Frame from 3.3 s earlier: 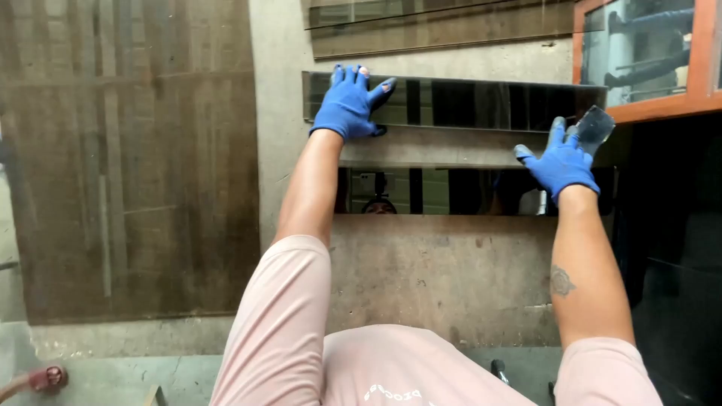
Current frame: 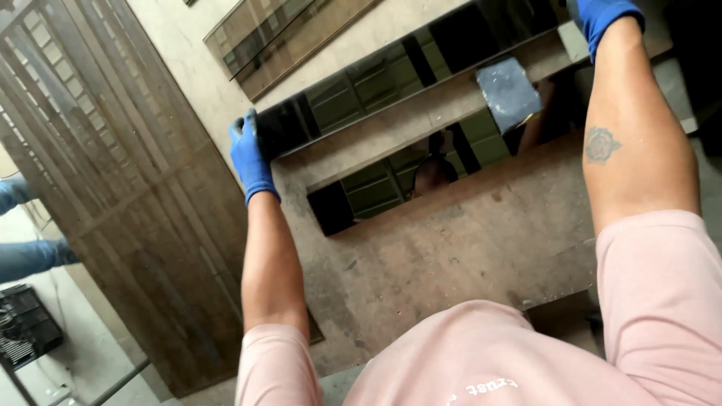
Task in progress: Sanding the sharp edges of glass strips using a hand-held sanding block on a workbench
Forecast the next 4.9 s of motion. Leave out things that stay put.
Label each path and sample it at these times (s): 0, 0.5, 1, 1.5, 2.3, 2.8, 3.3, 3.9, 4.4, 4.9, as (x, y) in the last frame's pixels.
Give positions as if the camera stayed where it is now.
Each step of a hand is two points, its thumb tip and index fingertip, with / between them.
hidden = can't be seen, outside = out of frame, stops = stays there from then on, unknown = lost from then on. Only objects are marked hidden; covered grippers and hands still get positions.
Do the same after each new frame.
grey-blue sanding block: (509, 94) (509, 94) (509, 94) (509, 94) (509, 94) (509, 94) (509, 94) (509, 94) (498, 78) (394, 301)
long tinted glass strip: (463, 155) (463, 155) (463, 155) (463, 155) (465, 150) (482, 216) (485, 275) (475, 293) (492, 310) outside
long tinted glass strip: (415, 63) (419, 55) (416, 51) (400, 61) stops
left hand: (248, 113)/(248, 120) (311, 155)/(309, 104) (310, 147)/(308, 90) (319, 194)/(289, 176) (322, 186)/(294, 183) (295, 226)/(293, 212) (285, 268)/(302, 263) (363, 384)/(366, 344) (369, 399)/(372, 359) outside/(358, 401)
right hand: (608, 8)/outside (547, 45)/outside (558, 23)/outside (618, 60)/(678, 10) (628, 92)/(635, 95) outside/(710, 193) outside/(715, 250) (610, 126)/(627, 111) (498, 104)/(517, 62) (404, 312)/(379, 306)

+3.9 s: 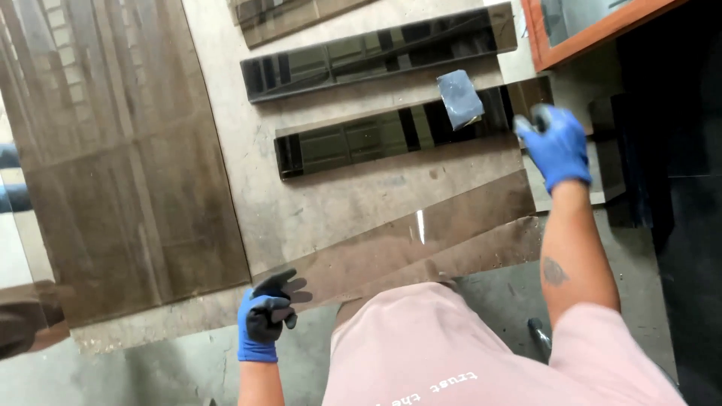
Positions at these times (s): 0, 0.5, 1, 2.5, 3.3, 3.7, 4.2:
grey-blue sanding block: (460, 98) (451, 82) (329, 232) (326, 250) (520, 188) (573, 193) (542, 197)
long tinted glass strip: (400, 244) (408, 243) (331, 281) (330, 277) (371, 248) (376, 249) (379, 253)
left hand: (282, 303)/(294, 272) (284, 306)/(296, 274) (222, 307)/(275, 292) (235, 317)/(243, 315) (239, 302)/(245, 287) (236, 307)/(245, 299) (240, 317)/(243, 286)
right hand: (518, 121)/(531, 115) (448, 99)/(466, 72) (336, 239)/(315, 229) (310, 268)/(296, 255) (521, 201)/(512, 171) (576, 212)/(587, 181) (537, 216)/(527, 182)

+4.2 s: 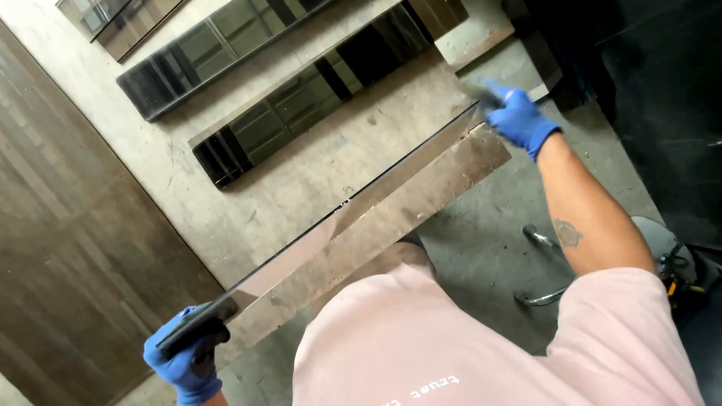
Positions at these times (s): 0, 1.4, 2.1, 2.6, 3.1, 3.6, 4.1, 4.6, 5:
grey-blue sanding block: (485, 96) (468, 136) (371, 225) (233, 327) (260, 307) (163, 311) (198, 312) (266, 295) (402, 177)
long tinted glass strip: (344, 217) (337, 248) (331, 253) (309, 270) (314, 273) (323, 253) (329, 246) (339, 237) (337, 222)
left hand: (222, 342)/(212, 310) (217, 338)/(215, 339) (213, 336)/(170, 302) (212, 321)/(153, 290) (209, 333)/(156, 290) (217, 321)/(207, 331) (215, 318)/(209, 325) (215, 320)/(195, 326) (205, 328)/(187, 344)
right hand: (488, 116)/(465, 85) (478, 150)/(445, 128) (375, 254)/(345, 224) (240, 344)/(194, 341) (254, 325)/(219, 316) (175, 328)/(151, 345) (197, 326)/(190, 329) (268, 312)/(234, 308) (398, 194)/(374, 174)

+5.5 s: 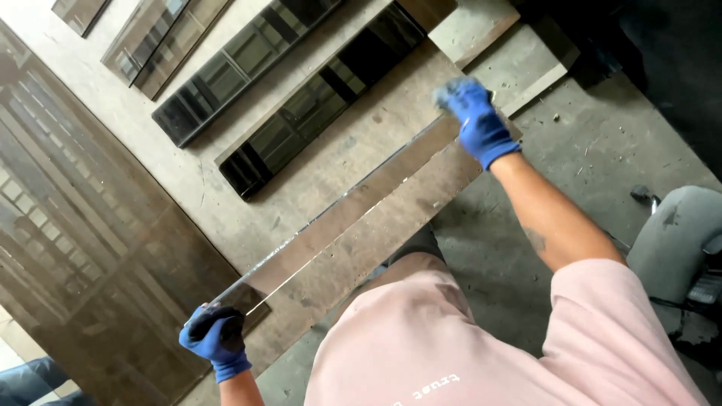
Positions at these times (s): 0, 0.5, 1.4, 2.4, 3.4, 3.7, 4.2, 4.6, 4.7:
grey-blue sanding block: (460, 97) (460, 90) (337, 300) (358, 318) (264, 285) (266, 275) (325, 205) (372, 129) (394, 92)
long tinted glass strip: (344, 212) (352, 209) (338, 234) (315, 249) (299, 244) (313, 224) (318, 219) (333, 205) (332, 206)
left hand: (233, 312)/(241, 317) (229, 324)/(211, 311) (258, 331)/(256, 330) (251, 346)/(252, 326) (269, 332)/(273, 333) (274, 331)/(280, 332) (262, 342)/(270, 346) (264, 333)/(266, 321) (263, 334)/(267, 324)
right hand: (473, 107)/(437, 91) (482, 112)/(445, 80) (345, 313)/(308, 280) (368, 342)/(344, 328) (261, 301)/(243, 299) (260, 294)/(248, 292) (323, 225)/(307, 222) (378, 146)/(350, 136) (396, 104)/(371, 96)

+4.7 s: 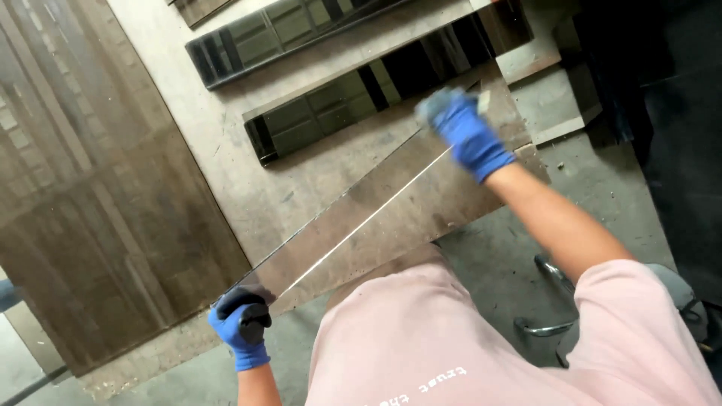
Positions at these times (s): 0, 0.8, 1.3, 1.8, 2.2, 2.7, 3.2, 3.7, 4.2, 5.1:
grey-blue sanding block: (451, 106) (531, 73) (486, 101) (506, 113) (508, 126) (594, 113) (543, 129) (495, 141) (509, 137) (518, 130)
long tinted glass strip: (361, 201) (369, 197) (360, 209) (374, 216) (378, 224) (382, 219) (380, 229) stops
left hand: (261, 309)/(268, 300) (256, 307)/(254, 301) (255, 297)/(252, 298) (258, 309)/(255, 307) (254, 312)/(247, 332) (258, 308)/(259, 319) (254, 317)/(252, 344) (253, 326)/(250, 338) (255, 318)/(248, 335) (251, 315)/(238, 334)
right hand: (449, 118)/(428, 102) (533, 97)/(525, 56) (507, 117)/(479, 91) (508, 128)/(476, 114) (513, 149)/(481, 122) (586, 134)/(602, 101) (539, 113)/(544, 109) (500, 154)/(476, 133) (507, 146)/(488, 128) (534, 137)/(521, 112)

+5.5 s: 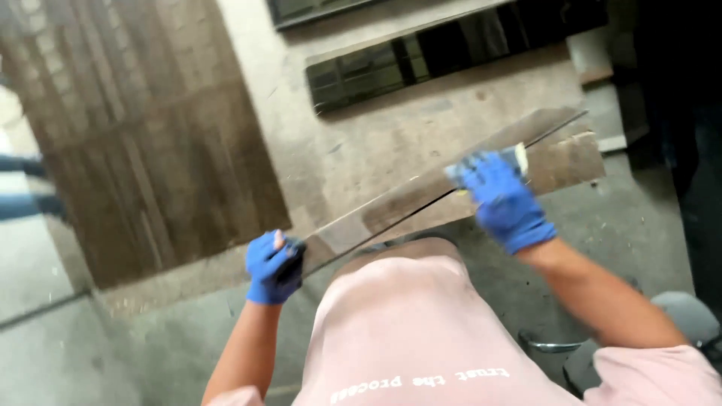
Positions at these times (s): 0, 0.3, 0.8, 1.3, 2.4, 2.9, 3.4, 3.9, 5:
grey-blue sanding block: (487, 169) (393, 220) (319, 252) (319, 245) (428, 142) (628, 95) (460, 161) stops
long tinted glass strip: (423, 192) (410, 202) (390, 212) (392, 206) (422, 158) (408, 152) (376, 147) (408, 119) outside
left hand: (300, 254)/(299, 251) (286, 253)/(291, 227) (298, 241)/(273, 211) (285, 237)/(263, 206) (289, 220)/(278, 225) (258, 206)/(250, 199) (251, 186)/(253, 177) (261, 182)/(249, 175) outside
right hand: (474, 189)/(458, 168) (383, 247)/(362, 233) (302, 288)/(279, 274) (295, 280)/(274, 265) (434, 151)/(415, 150) (630, 108)/(622, 82) (540, 115)/(550, 84) (546, 56)/(568, 30) outside

